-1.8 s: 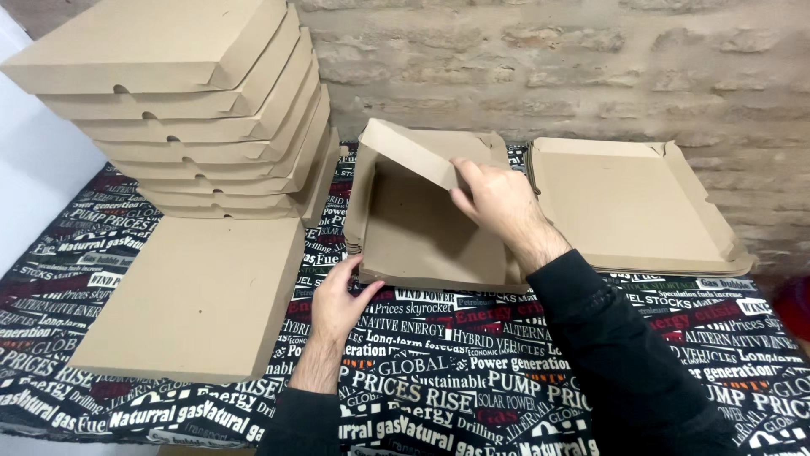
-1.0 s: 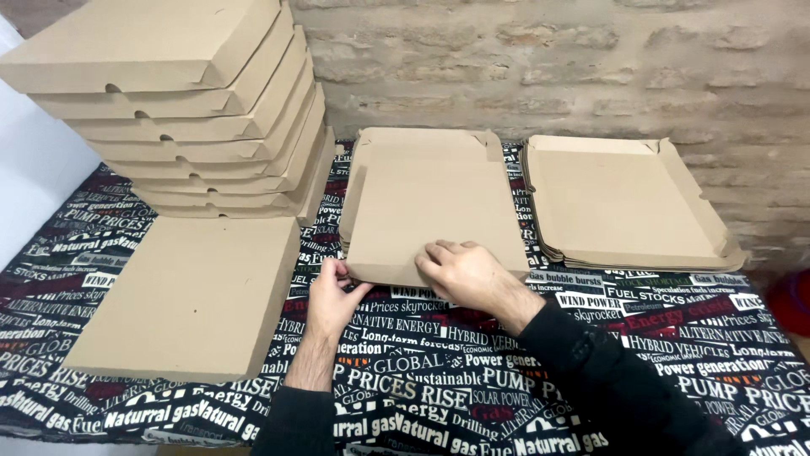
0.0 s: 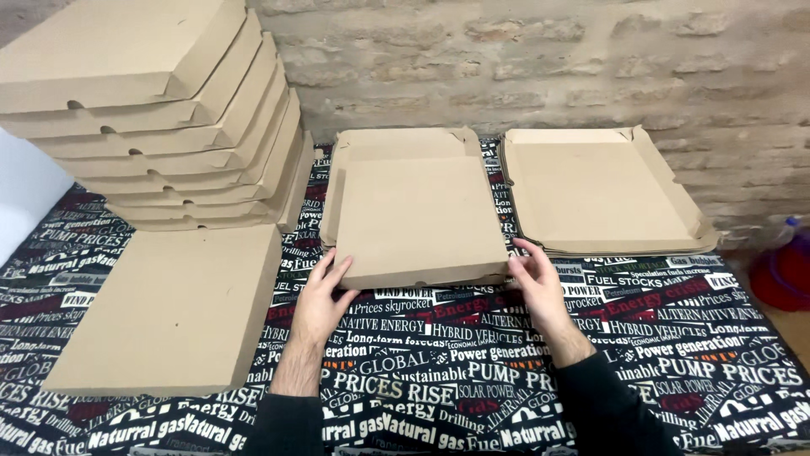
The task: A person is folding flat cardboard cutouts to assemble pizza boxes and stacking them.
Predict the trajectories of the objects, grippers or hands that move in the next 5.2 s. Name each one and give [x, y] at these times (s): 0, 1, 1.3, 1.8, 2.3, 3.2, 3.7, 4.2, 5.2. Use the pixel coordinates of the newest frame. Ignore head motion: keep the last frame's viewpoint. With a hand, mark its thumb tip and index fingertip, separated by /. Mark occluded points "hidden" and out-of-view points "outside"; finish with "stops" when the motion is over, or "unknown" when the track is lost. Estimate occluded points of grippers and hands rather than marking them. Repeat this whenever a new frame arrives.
cardboard pizza box lid: [419, 219] [422, 221] [421, 223] [420, 224] [345, 280] [168, 300] [155, 298] stops
cardboard pizza box base: [405, 146] [405, 146] [405, 146] [405, 146] [405, 146] [405, 146] [405, 146] [403, 190] [459, 200]
left hand: [356, 293]/[352, 259] [354, 293]/[351, 258] [367, 297]/[346, 258] [342, 267]/[309, 257] [254, 328]/[250, 325] [63, 375]/[44, 378] [126, 334]/[69, 323] [422, 264]/[419, 250] [441, 235]/[433, 232]
right hand: [511, 259]/[514, 239] [504, 268]/[505, 275] [495, 276]/[499, 272] [497, 277]/[485, 268] [491, 283]/[480, 289] [484, 299]/[475, 298] [479, 303]/[472, 300] [480, 289]/[479, 287] [529, 259]/[572, 217]

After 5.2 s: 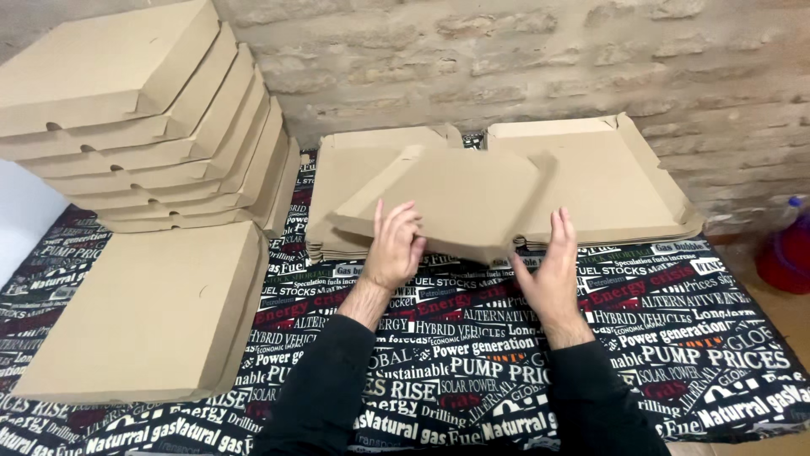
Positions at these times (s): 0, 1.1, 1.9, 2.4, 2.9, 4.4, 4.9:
cardboard pizza box base: [443, 200] [466, 219] [469, 227] [457, 236] [472, 224] [462, 227] [463, 222]
left hand: [426, 236]/[419, 233] [425, 292]/[426, 285] [378, 279]/[378, 281] [392, 288]/[379, 251] [413, 290]/[409, 286] [415, 296]/[404, 290] [419, 291]/[414, 290]
right hand: [516, 255]/[555, 212] [475, 287]/[470, 251] [538, 251]/[596, 219] [502, 263]/[490, 252] [486, 269]/[469, 258] [479, 273]/[465, 261] [477, 273]/[462, 262]

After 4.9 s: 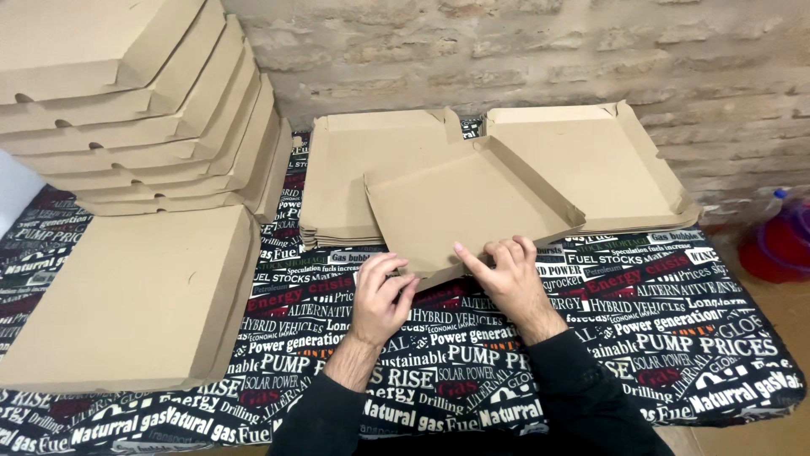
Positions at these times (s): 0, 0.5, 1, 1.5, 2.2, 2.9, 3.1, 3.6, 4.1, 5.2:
cardboard pizza box base: [468, 209] [455, 205] [474, 228] [469, 213] [468, 210] [457, 204] [464, 222] [461, 218] [456, 214] [361, 205]
left hand: [417, 279]/[413, 278] [388, 264]/[385, 264] [372, 265]/[351, 234] [401, 291]/[395, 287] [406, 279]/[404, 274] [398, 268]/[392, 265] [371, 265]/[365, 268] [422, 299]/[406, 253] [435, 302]/[422, 286] [419, 287]/[417, 251]
right hand: [475, 262]/[461, 250] [517, 245]/[543, 214] [520, 246]/[521, 241] [490, 257]/[477, 241] [487, 255]/[481, 251] [507, 243]/[536, 220] [536, 237]/[576, 208] [503, 257]/[490, 243] [516, 250]/[544, 209] [536, 229]/[547, 213]

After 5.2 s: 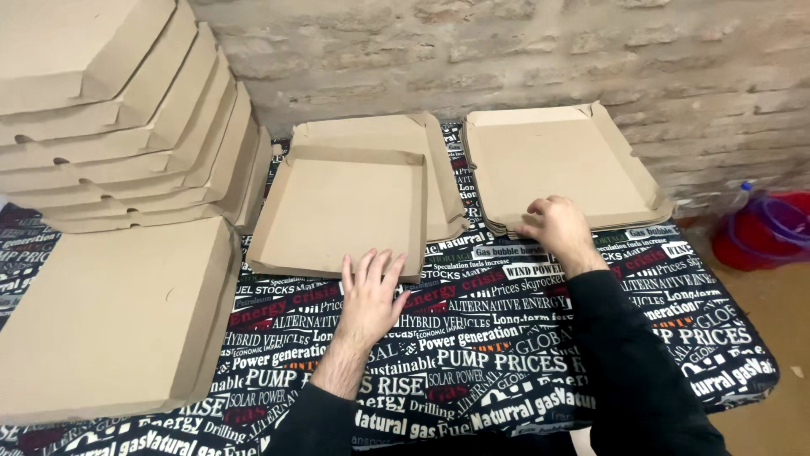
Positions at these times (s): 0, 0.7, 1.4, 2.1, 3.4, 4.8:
cardboard pizza box lid: [557, 168] [559, 160] [553, 214] [558, 214] [531, 220] [545, 231]
left hand: [406, 293]/[403, 257] [407, 292]/[400, 259] [480, 283]/[478, 273] [486, 276]/[484, 272] [492, 312]/[479, 262] [439, 272]/[425, 267]
right hand: [520, 230]/[529, 214] [543, 210]/[540, 207] [529, 265]/[534, 262] [514, 274]/[516, 270] [529, 275]/[520, 267] [601, 248]/[672, 236]

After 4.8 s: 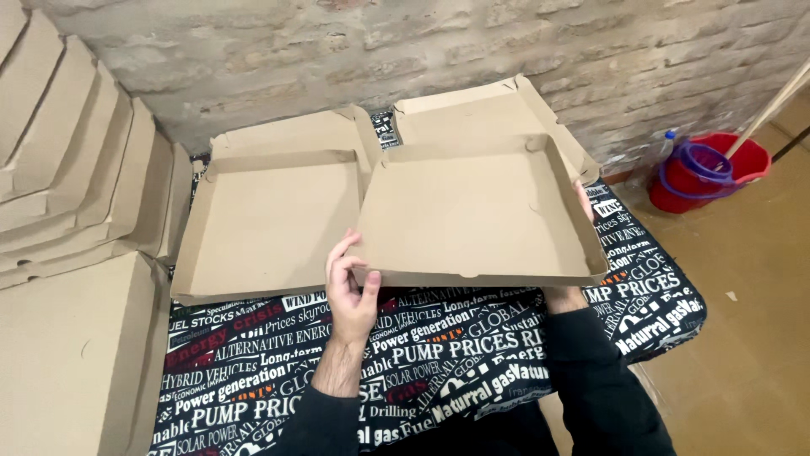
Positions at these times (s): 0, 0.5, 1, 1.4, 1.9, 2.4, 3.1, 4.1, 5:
cardboard pizza box lid: [471, 213] [456, 219] [454, 206] [456, 205] [450, 199] [473, 206] [471, 203] [465, 206] [498, 193]
left hand: [376, 270]/[363, 267] [390, 301]/[376, 243] [400, 289]/[394, 287] [410, 281]/[412, 268] [402, 268]/[392, 265] [374, 261]/[334, 230] [405, 278]/[394, 281] [428, 285]/[409, 265] [345, 290]/[323, 256]
right hand: [531, 219]/[591, 199] [487, 243]/[485, 240] [488, 240]/[477, 231] [488, 247]/[476, 240] [515, 231]/[539, 205] [527, 224]/[551, 214] [492, 241]/[481, 227] [464, 272]/[482, 241] [541, 218]/[550, 219]

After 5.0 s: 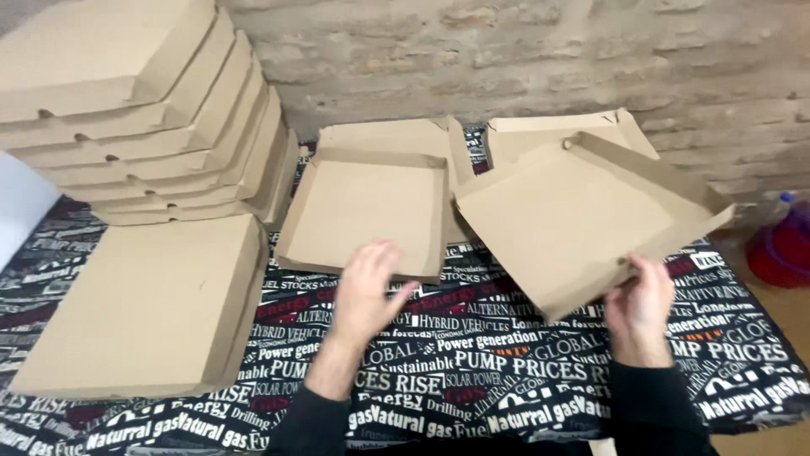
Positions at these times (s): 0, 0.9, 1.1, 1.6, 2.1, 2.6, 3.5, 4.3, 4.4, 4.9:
cardboard pizza box base: [367, 213] [380, 219] [387, 215] [397, 222] [396, 224] [395, 240] hidden [415, 277] [415, 276] hidden
cardboard pizza box lid: [585, 222] [493, 117] [441, 120] [378, 166] [387, 168] [387, 170] [401, 213] [407, 214] [407, 212] [406, 219]
left hand: [419, 284]/[405, 249] [331, 276]/[308, 265] [338, 275]/[317, 264] [350, 277]/[335, 263] [352, 279]/[340, 267] [352, 278]/[339, 266] [352, 293]/[332, 243] [353, 290]/[345, 253] [354, 290]/[347, 253] [339, 272]/[323, 250]
right hand: [627, 255]/[638, 257] [519, 140]/[538, 107] [476, 147]/[489, 110] [410, 175]/[402, 151] [407, 175]/[402, 153] [388, 197]/[386, 175] [412, 279]/[400, 263] [480, 235]/[485, 250] stops

